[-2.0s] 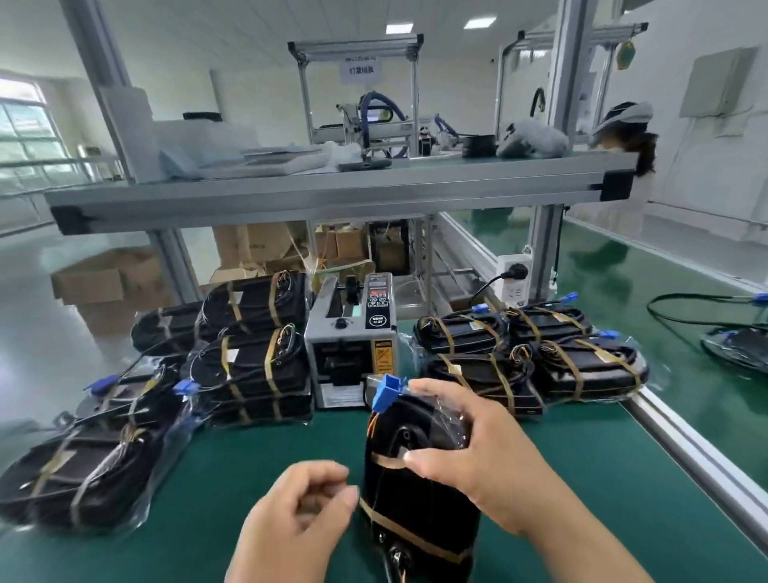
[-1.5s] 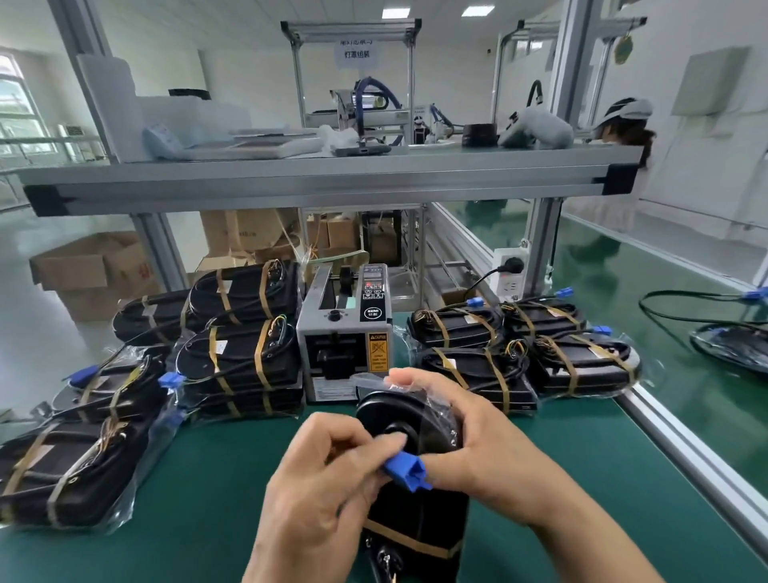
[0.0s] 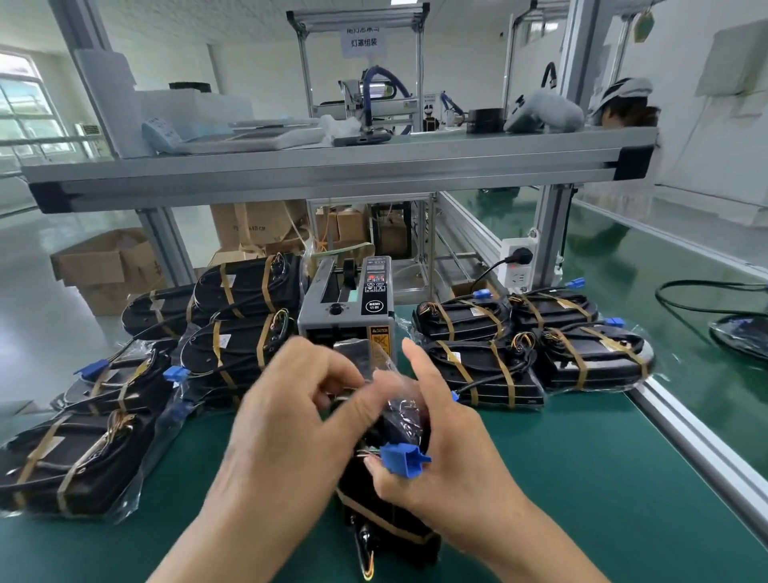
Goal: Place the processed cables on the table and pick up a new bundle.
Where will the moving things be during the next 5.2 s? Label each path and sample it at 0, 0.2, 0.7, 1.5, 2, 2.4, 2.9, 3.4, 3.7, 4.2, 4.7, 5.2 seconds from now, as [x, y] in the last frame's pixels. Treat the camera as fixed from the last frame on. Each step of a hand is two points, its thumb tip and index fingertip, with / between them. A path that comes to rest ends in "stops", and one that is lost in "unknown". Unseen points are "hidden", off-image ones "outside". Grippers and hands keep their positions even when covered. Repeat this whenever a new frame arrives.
black tail lamp with taped cable and blue connector: [390, 463] [388, 472] [373, 441] [414, 414] [415, 419] [416, 421] [417, 421] [417, 422] [415, 422] [413, 423] [411, 425] [419, 434]
left hand: [397, 388]/[363, 381] [418, 429]/[398, 424] [443, 373]/[433, 397] [338, 347]/[335, 348] [396, 367]/[381, 387] [401, 363]/[393, 377] [400, 366]/[398, 379] [402, 367]/[396, 378] [401, 371]/[377, 357] [387, 362]/[385, 368] [411, 393]/[389, 360] [441, 504]/[426, 443]
right hand: [375, 466]/[402, 337] [359, 468]/[401, 338] [366, 434]/[358, 401] [386, 421]/[396, 350] [393, 436]/[393, 362] [390, 436]/[388, 358] [389, 434]/[386, 364] [386, 431]/[393, 362] [394, 435]/[384, 371] [397, 439]/[387, 368] [374, 480]/[410, 357] [433, 483]/[448, 403]

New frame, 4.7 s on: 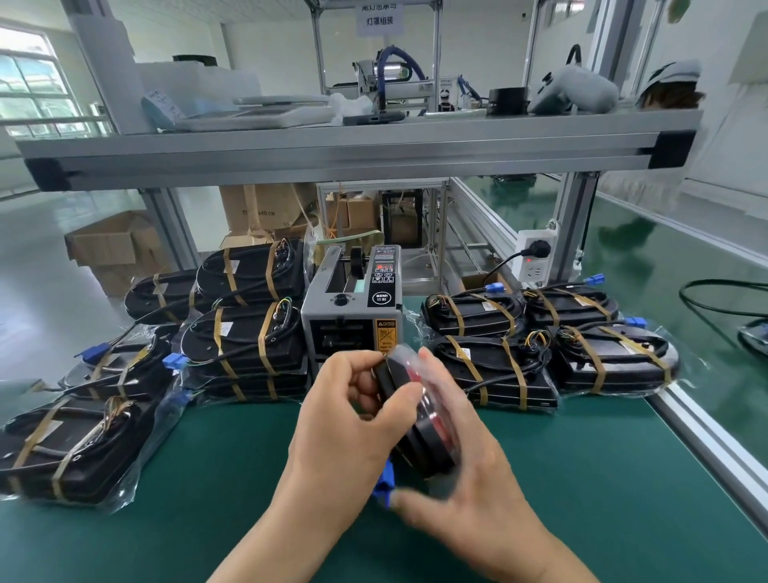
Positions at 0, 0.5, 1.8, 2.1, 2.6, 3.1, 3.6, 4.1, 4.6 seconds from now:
black tail lamp with taped cable and blue connector: [418, 430] [426, 439] [430, 443] [435, 441] stops
left hand: [419, 397]/[396, 359] [447, 515]/[433, 450] [339, 335]/[336, 341] [385, 366]/[380, 381] [443, 427]/[445, 451] [443, 428]/[446, 443] [439, 431]/[442, 445] [440, 437]/[442, 443] [447, 436]/[440, 437]
right hand: [376, 488]/[418, 355] [438, 492]/[458, 407] [459, 444]/[456, 403] [461, 451]/[459, 402] [468, 453]/[456, 408] stops

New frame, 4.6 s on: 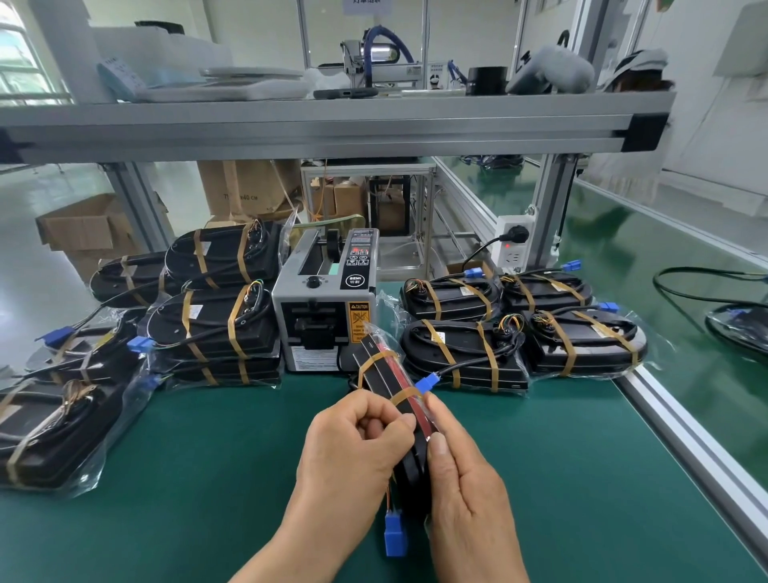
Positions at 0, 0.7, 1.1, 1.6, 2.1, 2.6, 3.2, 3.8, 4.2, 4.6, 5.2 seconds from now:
black tail lamp with taped cable and blue connector: [403, 423] [405, 420] [408, 425] [415, 433] stops
left hand: [412, 416]/[405, 417] [430, 436]/[398, 402] [434, 437]/[399, 404] [302, 330]/[309, 337] [315, 317]/[312, 324] [379, 322]/[368, 331] [383, 334]/[374, 342] [380, 332]/[376, 340] [381, 337]/[376, 345] [381, 338]/[378, 344] [379, 326]/[377, 339]
right hand: [431, 433]/[420, 389] [436, 433]/[422, 389] [388, 357]/[391, 340] [376, 344]/[385, 350] [377, 342]/[385, 341] [361, 370]/[367, 368] [358, 367]/[366, 363] [357, 367]/[366, 364] [358, 368]/[366, 362] [358, 365]/[365, 361] [354, 367]/[363, 356]

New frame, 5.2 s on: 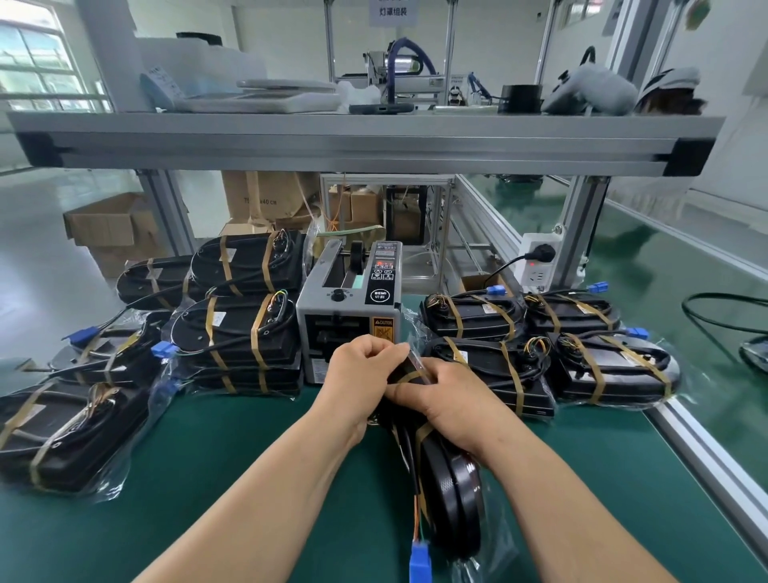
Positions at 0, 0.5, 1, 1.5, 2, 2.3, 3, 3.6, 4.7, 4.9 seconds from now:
black tail lamp with taped cable and blue connector: [437, 459] [439, 458] [451, 478] [437, 465] [462, 444] [453, 427] [441, 439] stops
left hand: [404, 344]/[401, 357] [409, 368]/[404, 357] [411, 358]/[427, 351] [395, 420]/[413, 415] [332, 353]/[337, 357] [336, 330]/[337, 339] [446, 370]/[437, 383] [431, 377]/[425, 389] [454, 395]/[414, 378] [425, 373]/[408, 376]
right hand: [378, 386]/[387, 374] [374, 388]/[419, 372] [399, 408]/[409, 410] [402, 401]/[406, 398] [469, 356]/[433, 339] [497, 346]/[451, 344] [480, 362]/[429, 379] [487, 371]/[424, 382] [484, 379]/[425, 380] [485, 378]/[426, 390]

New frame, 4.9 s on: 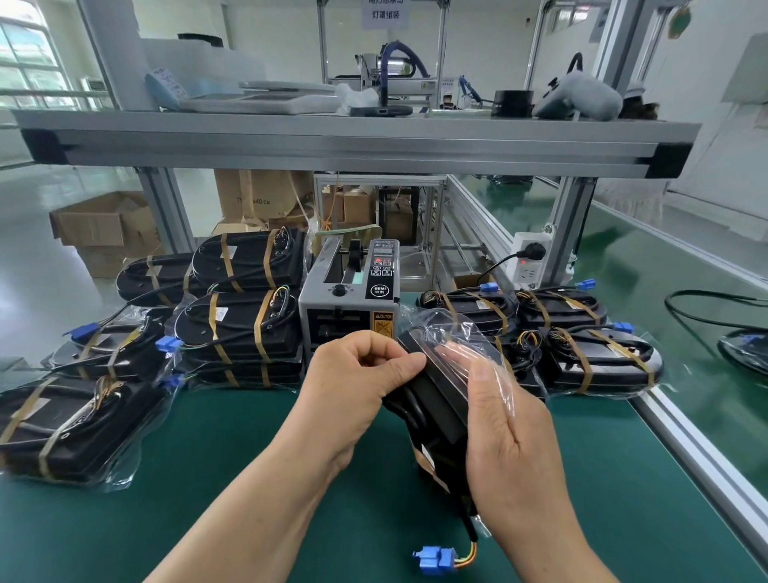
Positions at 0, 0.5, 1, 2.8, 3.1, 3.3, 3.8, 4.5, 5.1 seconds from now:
black tail lamp with taped cable and blue connector: [438, 418] [433, 395] [417, 458] hidden [417, 440] [425, 453] stops
left hand: [426, 361]/[410, 364] [429, 345]/[410, 328] [427, 440]/[415, 387] [336, 325]/[334, 330] [374, 345]/[364, 358] [445, 431]/[425, 439] [451, 447]/[437, 463] [450, 449]/[435, 464] [464, 458]/[433, 426]
right hand: [484, 361]/[429, 374] [483, 373]/[449, 337] [429, 453]/[432, 395] unknown

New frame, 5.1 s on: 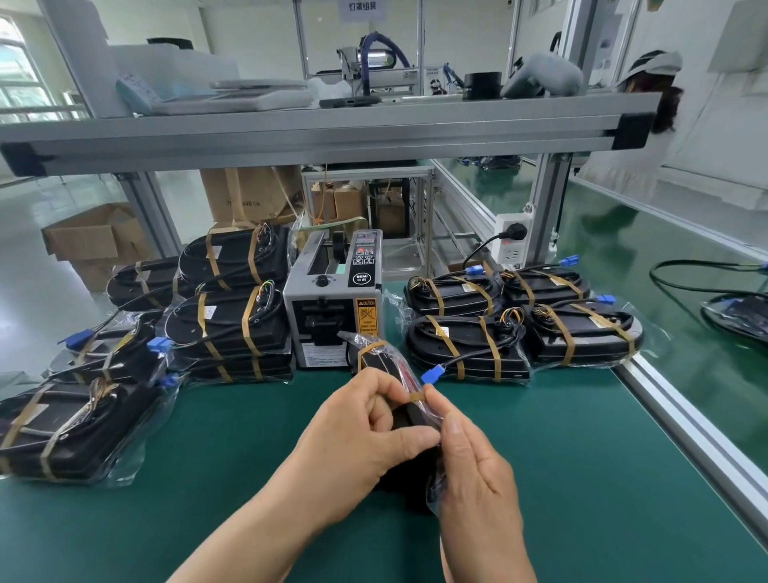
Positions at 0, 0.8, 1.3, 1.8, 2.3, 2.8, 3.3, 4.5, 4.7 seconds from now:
left hand: [440, 427]/[411, 400] [429, 443]/[395, 411] [425, 441]/[390, 410] [315, 324]/[320, 332] [320, 315]/[318, 319] [378, 349]/[367, 357] [382, 350]/[374, 360] [383, 344]/[375, 347] [397, 341]/[376, 347]
right hand: [442, 409]/[419, 384] [378, 332]/[386, 343] [379, 335]/[390, 352] [387, 332]/[391, 351] [386, 333]/[391, 349] [385, 332]/[391, 354] [387, 333]/[391, 354] stops

